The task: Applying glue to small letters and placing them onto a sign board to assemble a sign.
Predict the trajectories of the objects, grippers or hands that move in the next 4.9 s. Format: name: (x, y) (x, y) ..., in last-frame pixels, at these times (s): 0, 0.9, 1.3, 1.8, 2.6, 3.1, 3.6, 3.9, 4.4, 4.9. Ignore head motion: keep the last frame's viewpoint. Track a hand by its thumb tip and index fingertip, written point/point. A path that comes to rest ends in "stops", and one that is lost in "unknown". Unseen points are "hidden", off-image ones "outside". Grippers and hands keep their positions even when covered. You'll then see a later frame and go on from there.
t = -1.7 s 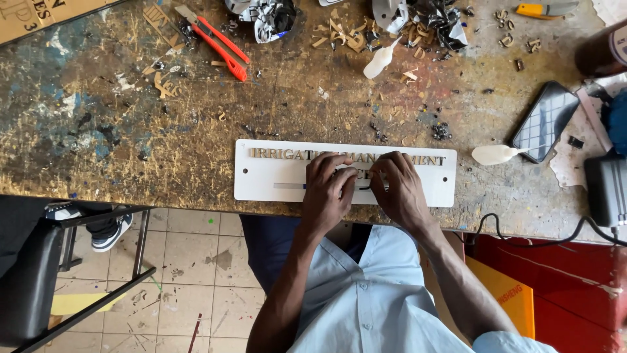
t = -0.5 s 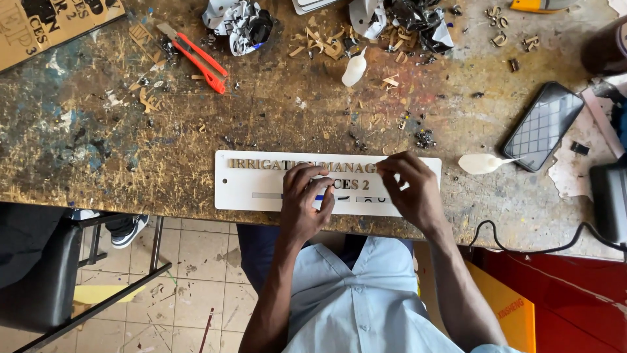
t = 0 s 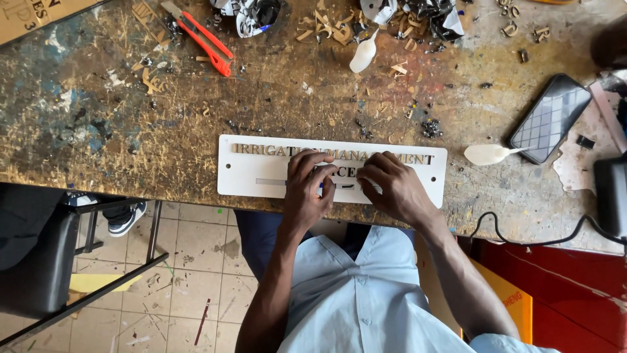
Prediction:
right hand: (361, 179)/(358, 179) (359, 187)/(357, 180) (362, 184)/(354, 181) (361, 182)/(354, 182) (361, 181)/(363, 186) (361, 184)/(362, 183) (361, 180)/(358, 177) (367, 176)/(361, 178) (383, 163)/(379, 164) (444, 134)/(447, 106)

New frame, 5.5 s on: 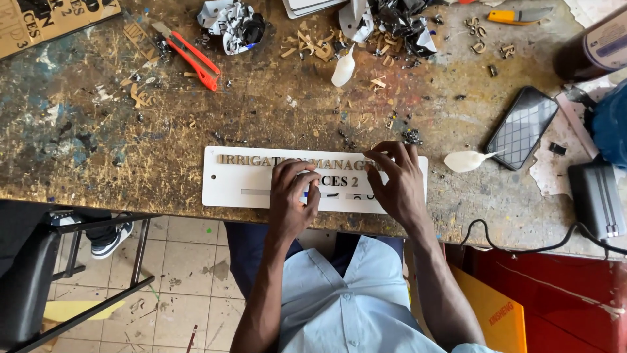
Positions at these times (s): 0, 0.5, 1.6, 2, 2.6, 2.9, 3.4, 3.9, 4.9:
right hand: (370, 166)/(365, 157) (384, 144)/(384, 143) (356, 184)/(352, 181) (356, 184)/(354, 179) (358, 182)/(352, 181) (357, 182)/(351, 183) (358, 183)/(353, 186) (363, 182)/(357, 180) (389, 158)/(385, 154)

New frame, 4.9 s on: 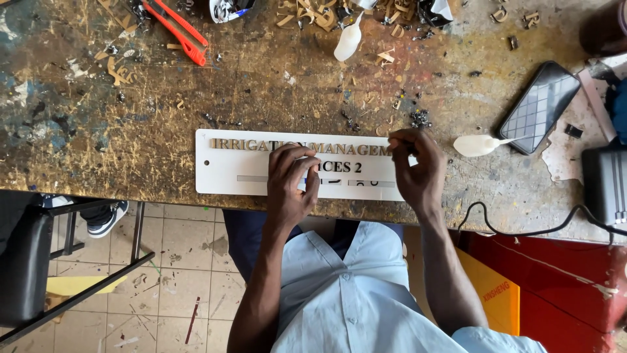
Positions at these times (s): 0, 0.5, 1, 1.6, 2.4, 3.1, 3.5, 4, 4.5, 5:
white sign board with lettering: (313, 165) (320, 168) (318, 170) (309, 174) (324, 174) stops
left hand: (313, 165)/(320, 164) (309, 167)/(317, 163) (303, 172)/(296, 147) (239, 176)/(200, 151) (236, 158)/(222, 141) stops
right hand: (397, 141)/(391, 138) (424, 125)/(422, 113) (344, 171)/(337, 163) (342, 173)/(332, 169) (243, 144)/(233, 145) (245, 145)/(237, 145) (248, 146)/(237, 142) (248, 147)/(239, 145) (248, 143)/(240, 146) (244, 143)/(237, 151)

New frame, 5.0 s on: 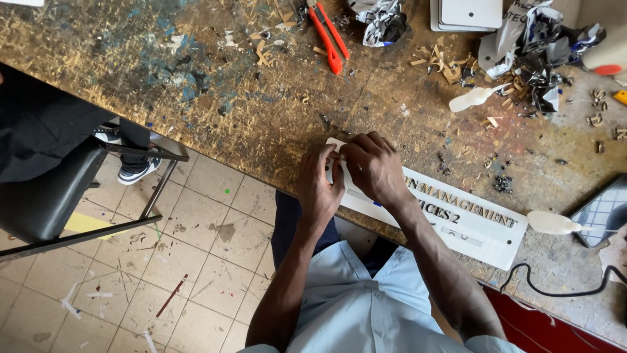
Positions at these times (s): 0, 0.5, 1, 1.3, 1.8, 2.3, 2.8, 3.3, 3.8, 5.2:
right hand: (352, 152)/(343, 156) (350, 152)/(342, 155) (352, 149)/(348, 151) (347, 153)/(344, 150) (414, 143)/(416, 139) (439, 151)/(443, 151) (358, 154)/(354, 158) (357, 154)/(352, 160) (361, 154)/(355, 156) (361, 158)/(356, 157)

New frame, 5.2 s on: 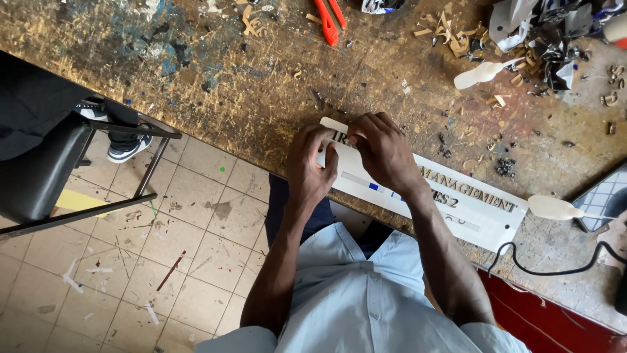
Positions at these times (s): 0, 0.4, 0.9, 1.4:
left hand: (331, 142)/(335, 132) (331, 141)/(335, 131) (333, 141)/(337, 131) (346, 146)/(339, 132)
right hand: (356, 138)/(351, 137) (434, 125)/(436, 123) (468, 132)/(466, 127) (361, 135)/(356, 141)

